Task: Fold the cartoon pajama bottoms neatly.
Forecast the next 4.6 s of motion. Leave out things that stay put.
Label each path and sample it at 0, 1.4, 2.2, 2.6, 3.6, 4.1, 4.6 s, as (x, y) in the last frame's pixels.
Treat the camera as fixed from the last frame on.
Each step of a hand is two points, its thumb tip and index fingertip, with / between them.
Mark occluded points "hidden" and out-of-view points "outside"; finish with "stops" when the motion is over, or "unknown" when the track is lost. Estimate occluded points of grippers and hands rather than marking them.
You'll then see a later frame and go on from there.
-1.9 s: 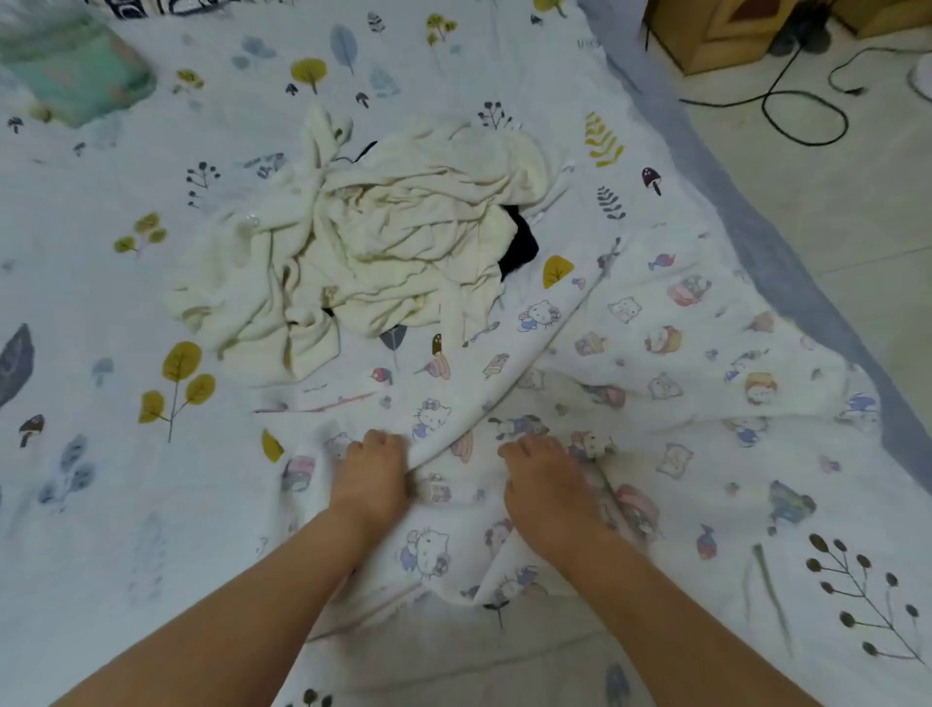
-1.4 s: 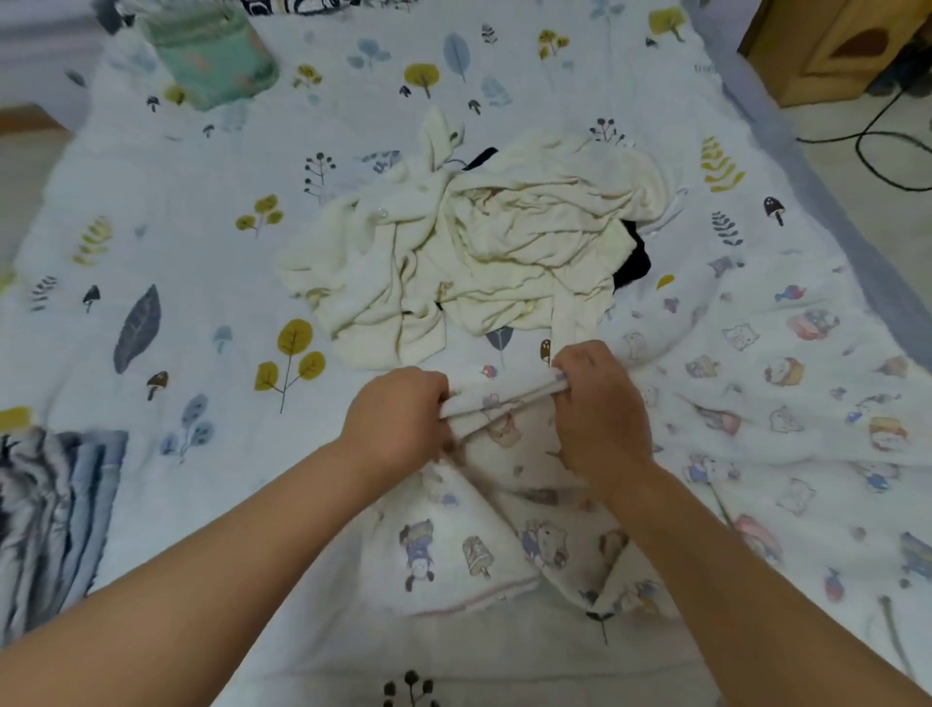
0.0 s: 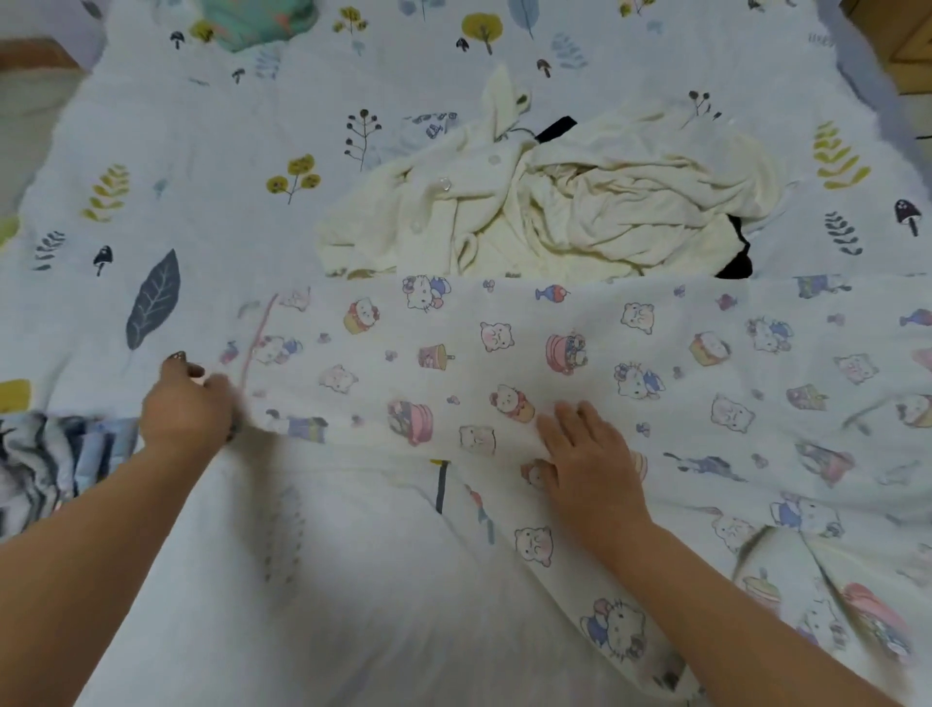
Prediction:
cartoon-print pajama bottoms: (612, 408) (666, 471) (609, 468) (590, 455) (548, 474) (549, 461) (585, 466)
left hand: (209, 374)/(184, 372) (415, 619)/(368, 541) (253, 426)/(211, 413) (236, 519)/(231, 530) (305, 487)/(298, 465) (581, 574)/(557, 497) (738, 668)/(741, 652)
right hand: (544, 479)/(549, 433) (571, 627)/(581, 507) (587, 494)/(605, 451) (542, 620)/(540, 587) (568, 470)/(572, 424) (796, 578)/(808, 535) outside

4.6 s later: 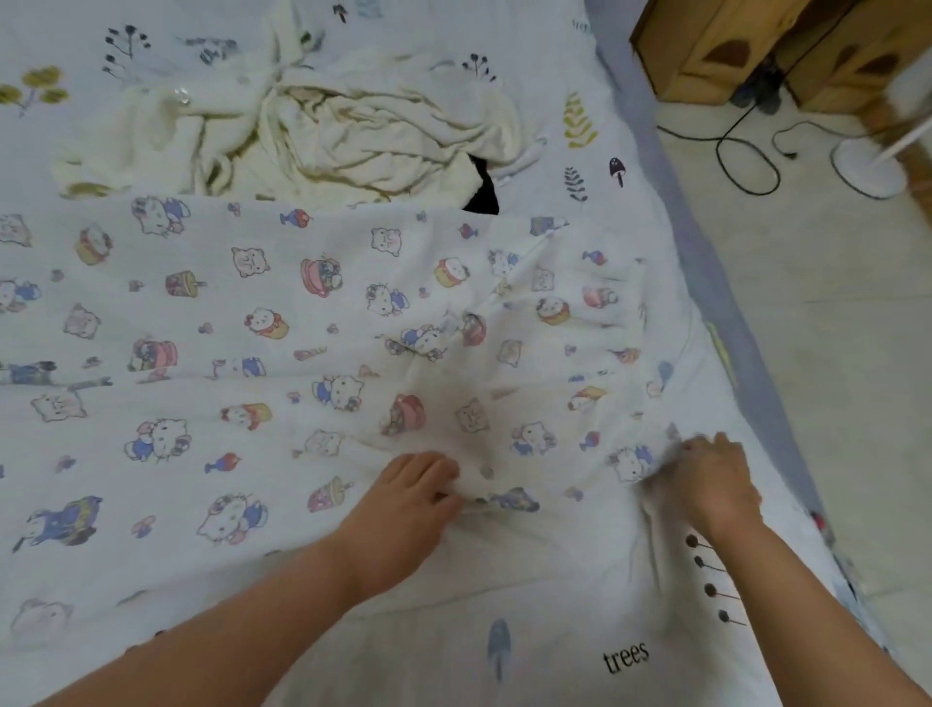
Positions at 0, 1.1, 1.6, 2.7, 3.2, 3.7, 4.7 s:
cartoon-print pajama bottoms: (328, 372) (342, 388) (374, 407) (410, 331) (420, 320) (456, 329) (441, 347)
left hand: (431, 520)/(444, 511) (407, 539)/(439, 519) (428, 611)/(465, 541) (392, 282)/(375, 271) (402, 221)/(383, 228) (402, 225)/(397, 237) (401, 320)/(407, 307)
right hand: (661, 470)/(682, 443) (640, 440)/(658, 441) (737, 506)/(743, 503) (651, 323)/(668, 330) (648, 316)/(663, 336) (706, 333)/(718, 355) (590, 328)/(604, 308)

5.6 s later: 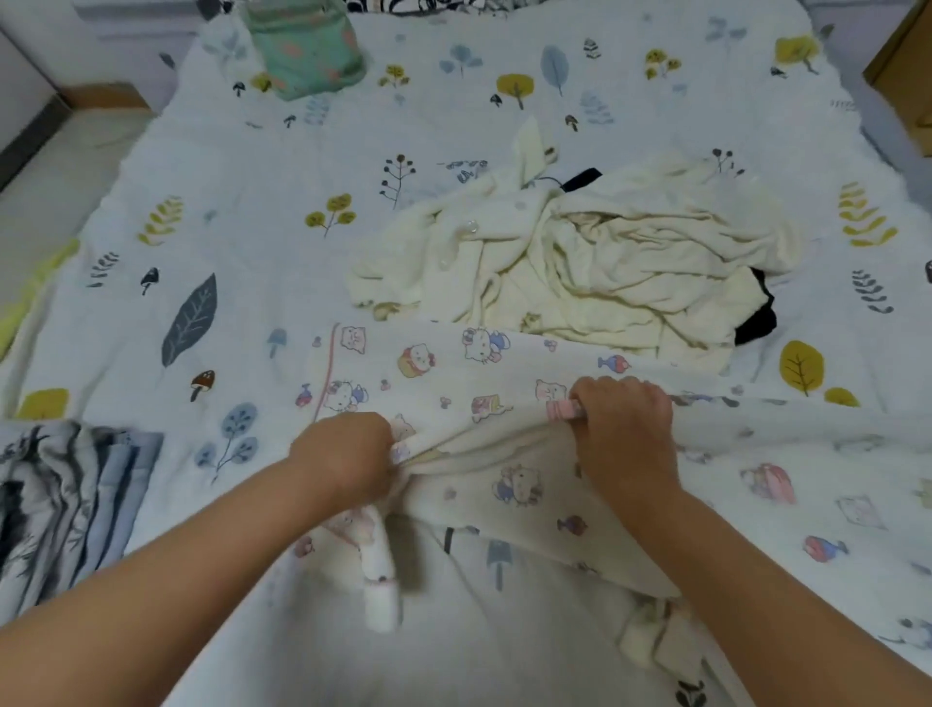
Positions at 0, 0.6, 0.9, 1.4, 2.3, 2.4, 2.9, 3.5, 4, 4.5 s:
cartoon-print pajama bottoms: (655, 481) (582, 442) (579, 446) (536, 517) (530, 525) (534, 525) (627, 538) (705, 528) (708, 526) (715, 531)
left hand: (387, 457)/(379, 464) (312, 383)/(280, 389) (323, 385)/(313, 394) (193, 493)/(172, 501) (208, 483)/(195, 503) (206, 491)/(194, 502) (375, 444)/(369, 388) (495, 522)/(516, 494) (540, 548)/(501, 504) (630, 581)/(606, 532)
right hand: (587, 404)/(583, 417) (527, 394)/(553, 340) (456, 541)/(446, 448) (386, 542)/(405, 492) (384, 599)/(392, 529) (383, 594)/(395, 531) (513, 497)/(502, 477) (608, 487)/(610, 465) (590, 556)/(595, 505) (907, 557)/(903, 544)

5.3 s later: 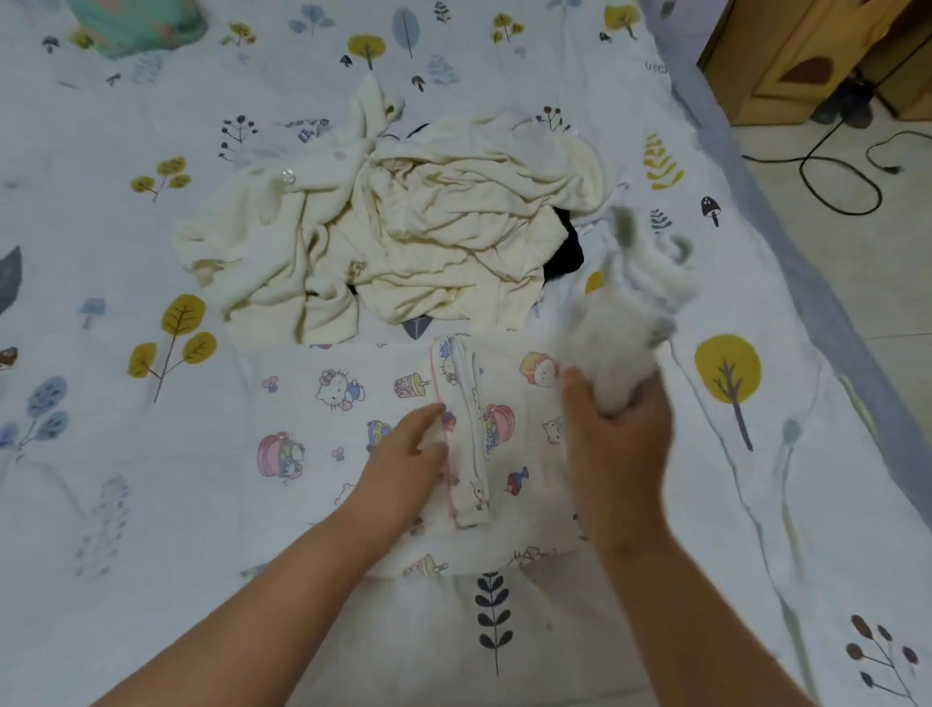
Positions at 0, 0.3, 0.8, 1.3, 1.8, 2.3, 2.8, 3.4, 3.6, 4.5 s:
cartoon-print pajama bottoms: (466, 445) (382, 439) (352, 450) (335, 446) (330, 449) (314, 465) outside hidden hidden outside
left hand: (439, 435)/(449, 395) (249, 304)/(347, 342) (300, 439)/(275, 460) (269, 407)/(206, 360) (316, 430)/(309, 372) (286, 446)/(253, 422) (7, 527)/outside outside unknown
right hand: (566, 358)/(584, 333) (329, 467)/(342, 412) (443, 423)/(477, 380) (424, 421)/(460, 368) (401, 432)/(418, 380) (433, 443)/(465, 421) (245, 491)/(263, 452) outside outside outside

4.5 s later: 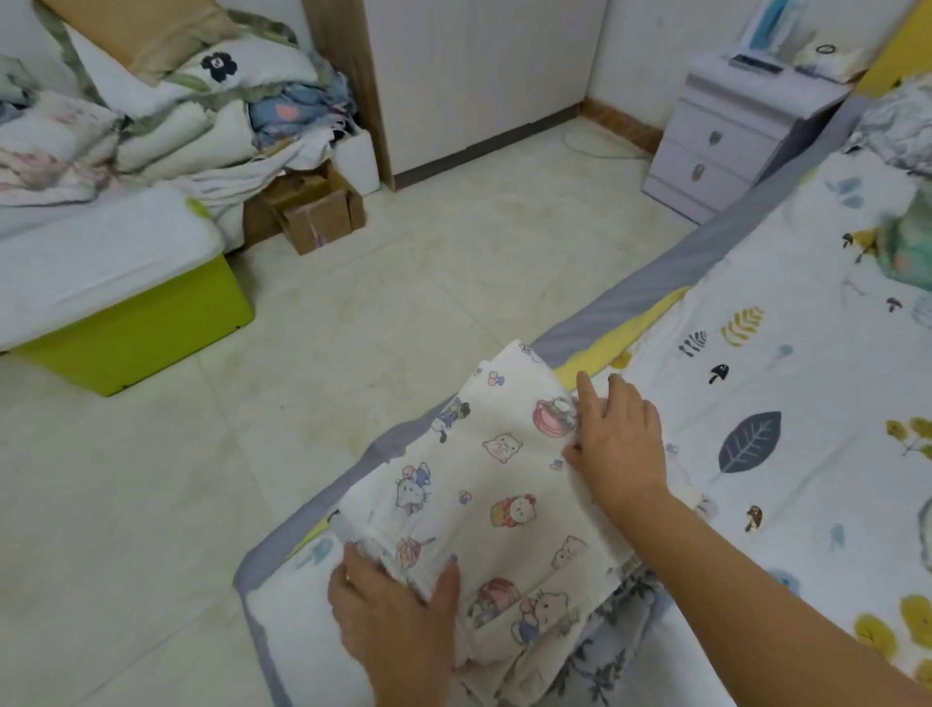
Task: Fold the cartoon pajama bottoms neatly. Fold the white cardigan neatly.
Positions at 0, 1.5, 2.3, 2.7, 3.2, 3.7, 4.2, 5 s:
cartoon-print pajama bottoms: (495, 510) (535, 401) stops
left hand: (467, 577)/(368, 534) outside outside outside outside unknown
right hand: (575, 474)/(591, 400) outside outside outside outside unknown

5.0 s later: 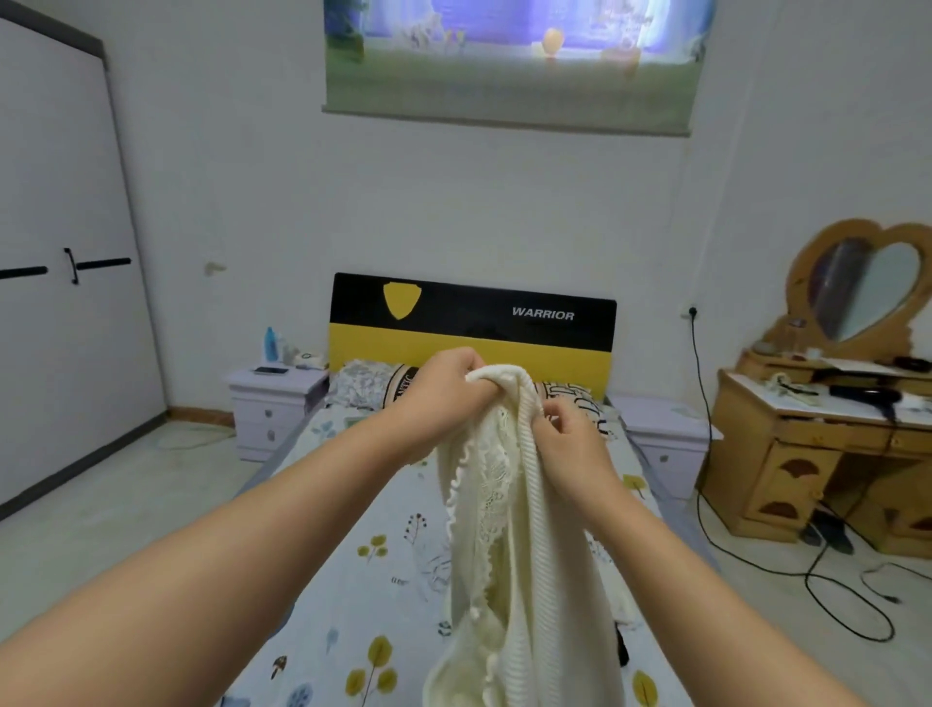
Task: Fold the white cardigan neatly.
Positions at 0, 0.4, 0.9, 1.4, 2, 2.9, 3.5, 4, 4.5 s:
white buttoned cardigan: (524, 561) (466, 539) (471, 611) (479, 664) outside outside outside outside outside
left hand: (499, 382)/(496, 388) (499, 328)/(500, 339) (371, 429)/(372, 419) (385, 485)/(361, 501) (381, 582)/(359, 598) (401, 578)/(373, 604) (405, 626)/(408, 634) (394, 688)/(376, 688) (401, 676)/(393, 642)
right hand: (522, 400)/(517, 415) (556, 536)/(547, 487) (626, 447)/(611, 456) (574, 527)/(609, 548) (641, 626)/(645, 646) (589, 605)/(616, 628) (532, 637)/(542, 648) (519, 685)/(529, 690) (533, 678)/(546, 643)

